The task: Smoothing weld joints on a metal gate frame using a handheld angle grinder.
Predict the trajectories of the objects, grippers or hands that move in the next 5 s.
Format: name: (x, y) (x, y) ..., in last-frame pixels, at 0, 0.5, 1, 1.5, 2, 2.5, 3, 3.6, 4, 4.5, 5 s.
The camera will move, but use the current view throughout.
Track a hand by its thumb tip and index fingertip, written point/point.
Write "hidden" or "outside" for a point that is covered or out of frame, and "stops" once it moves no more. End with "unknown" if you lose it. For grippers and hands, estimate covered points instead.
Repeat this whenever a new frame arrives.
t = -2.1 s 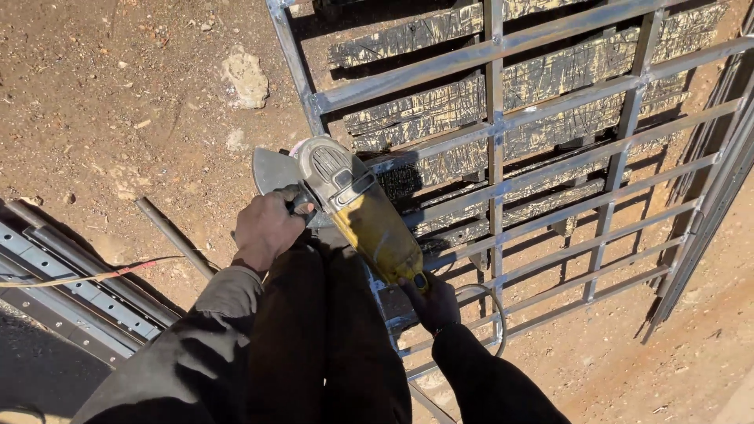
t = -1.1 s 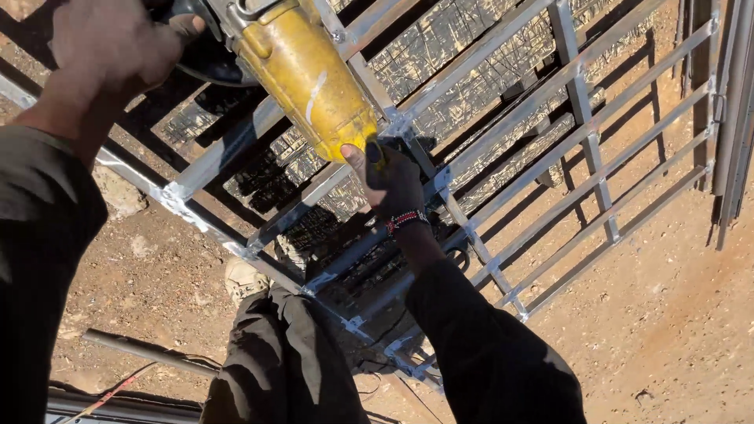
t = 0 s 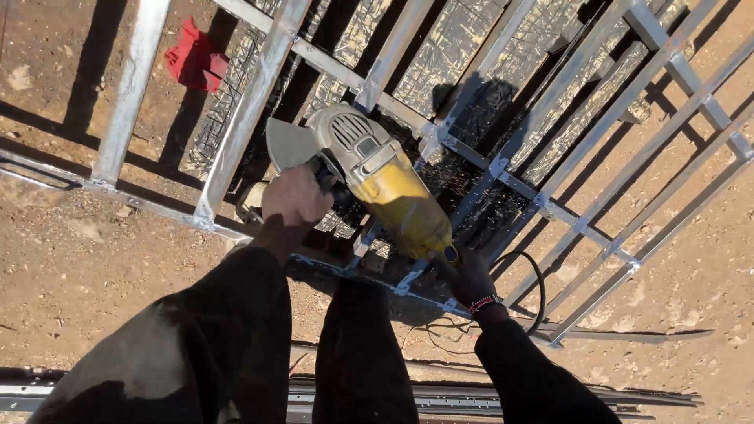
yellow angle grinder: (389, 188) (415, 183) (479, 152) (461, 149) (337, 143) (291, 126) (292, 129) (291, 128) (307, 143) (323, 147) (350, 131)
left hand: (329, 191)/(320, 179) (355, 187)/(348, 178) (423, 177)/(405, 169) (411, 164)/(393, 153) (297, 104)/(282, 86) (272, 65)/(286, 48) (279, 70)/(287, 49) (283, 72)/(287, 61) (302, 94)/(304, 72) (313, 95)/(317, 86) (291, 111)/(282, 100)
right hand: (428, 252)/(439, 261) (449, 254)/(461, 264) (537, 211)/(554, 208) (507, 208)/(521, 206) (331, 237)/(328, 249) (230, 209)/(214, 221) (223, 208)/(209, 216) (230, 215)/(214, 228) (226, 219)/(221, 238) (265, 230)/(272, 228) (383, 215)/(394, 230)

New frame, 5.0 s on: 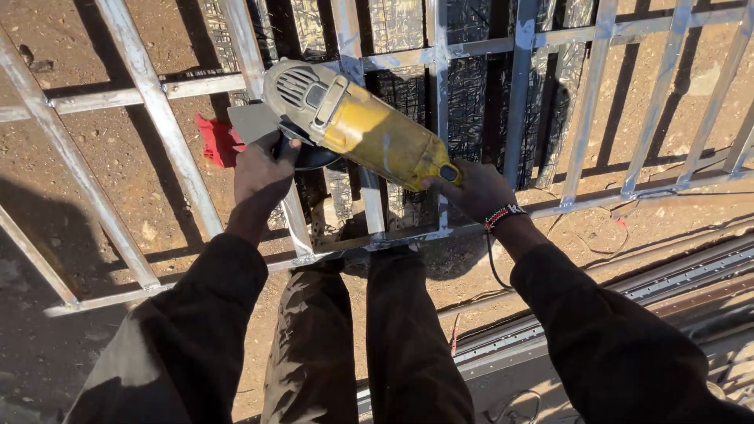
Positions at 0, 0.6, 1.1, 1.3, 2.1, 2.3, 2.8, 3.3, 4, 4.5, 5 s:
yellow angle grinder: (353, 121) (329, 109) (328, 84) (353, 114) (348, 16) (365, 33) (369, 25) (350, 26) (216, 25) (233, 30) (234, 44)
left hand: (298, 142)/(289, 136) (270, 136)/(264, 152) (271, 123)/(268, 138) (305, 166)/(303, 176) (316, 100)/(323, 108) (348, 145)/(336, 130) (352, 118)/(339, 119) (342, 121)/(325, 118) (212, 111)/(231, 123) (217, 119)/(246, 125) (210, 120)/(224, 136)
right hand: (428, 172)/(450, 177) (409, 156)/(431, 153) (419, 118)/(442, 111) (442, 117)/(462, 99) outside outside outside outside outside outside (339, 1)/outside

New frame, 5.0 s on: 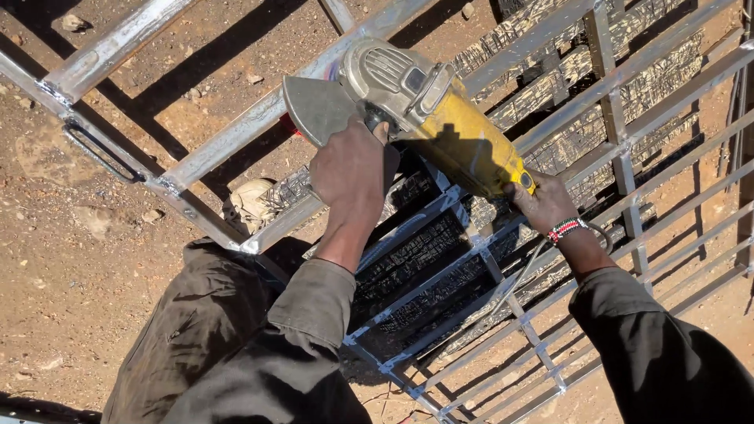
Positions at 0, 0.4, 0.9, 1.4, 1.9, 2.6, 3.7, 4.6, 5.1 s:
yellow angle grinder: (445, 118) (426, 119) (411, 123) (397, 132) outside (403, 23) outside (299, 16) (213, 74)
left hand: (386, 129)/(360, 136) (365, 118)/(344, 111) (346, 114)/(322, 101) (334, 118)/(311, 105) outside/(296, 12) (309, 5)/(295, 24) outside outside (109, 48)/(66, 50)
right hand: (508, 185)/(512, 189) (466, 210)/(478, 214) (449, 206)/(454, 212) (431, 216)/(435, 220) (497, 81)/(525, 102) (477, 117)/(497, 132) (305, 129)/(318, 162) (324, 150)/(334, 171) (266, 191)/(286, 205)

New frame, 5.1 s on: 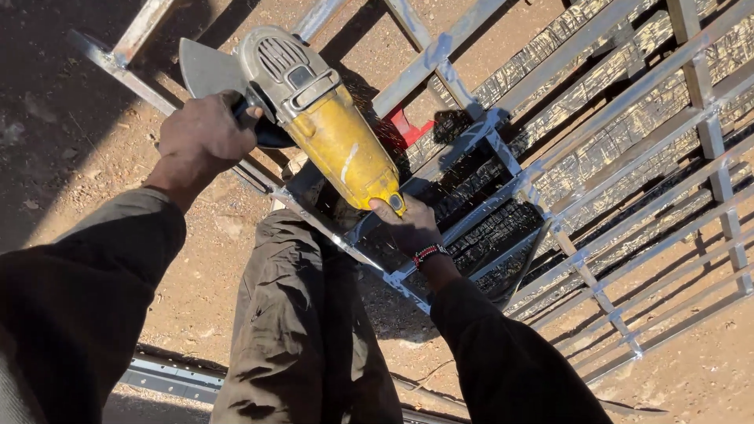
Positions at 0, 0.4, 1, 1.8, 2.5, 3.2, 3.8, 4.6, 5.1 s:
yellow angle grinder: (326, 120) (373, 140) (391, 248) (391, 225) (373, 214) (378, 185) (371, 198) (396, 199) (391, 173)
left hand: (265, 119)/(236, 124) (300, 159)/(276, 167) (338, 288)/(331, 293) (348, 268)/(342, 272) (333, 259)/(331, 267) (334, 243)/(338, 247) (334, 272)/(329, 258) (344, 252)/(342, 259) (357, 232)/(362, 235)
right hand: (371, 204)/(381, 210) (411, 179)/(430, 210) (492, 286)/(503, 263) (490, 253)/(508, 251) (464, 236)/(481, 224) (480, 205)/(487, 176) (469, 209)/(478, 177) (510, 216)/(519, 205) (499, 177)/(508, 133)

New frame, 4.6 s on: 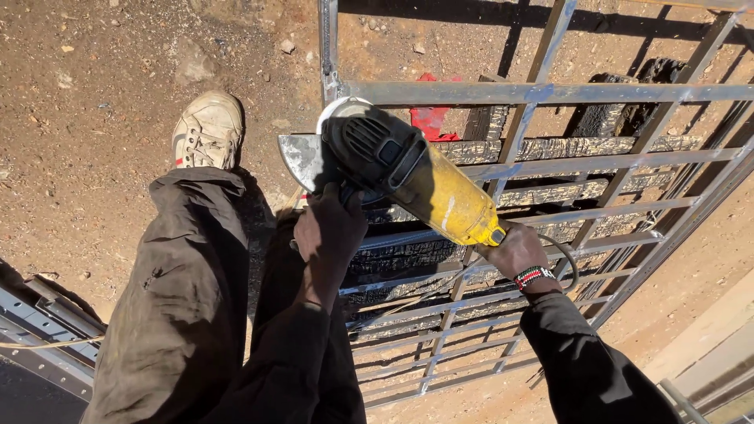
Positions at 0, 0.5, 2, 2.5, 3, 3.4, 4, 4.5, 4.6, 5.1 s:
yellow angle grinder: (422, 179) (449, 153) (465, 114) (457, 72) (444, 75) (462, 132) (473, 138) (447, 99) (455, 89) outside
left hand: (359, 194)/(343, 199) (383, 184)/(373, 189) (406, 183)/(377, 167) (393, 147)/(398, 156) (392, 157)/(399, 158) (398, 187)/(397, 177) (410, 183)/(411, 181) (389, 160)/(391, 169) (395, 155)/(401, 163) (407, 92)/(396, 89)
right hand: (486, 253)/(495, 248) (531, 221)/(553, 193) (565, 166)/(580, 124) (592, 93)/(604, 34) (583, 61)/outside (559, 167)/(574, 149) (563, 187)/(581, 149) (560, 120)/(571, 80) (576, 97)/(586, 56) (604, 0)/outside

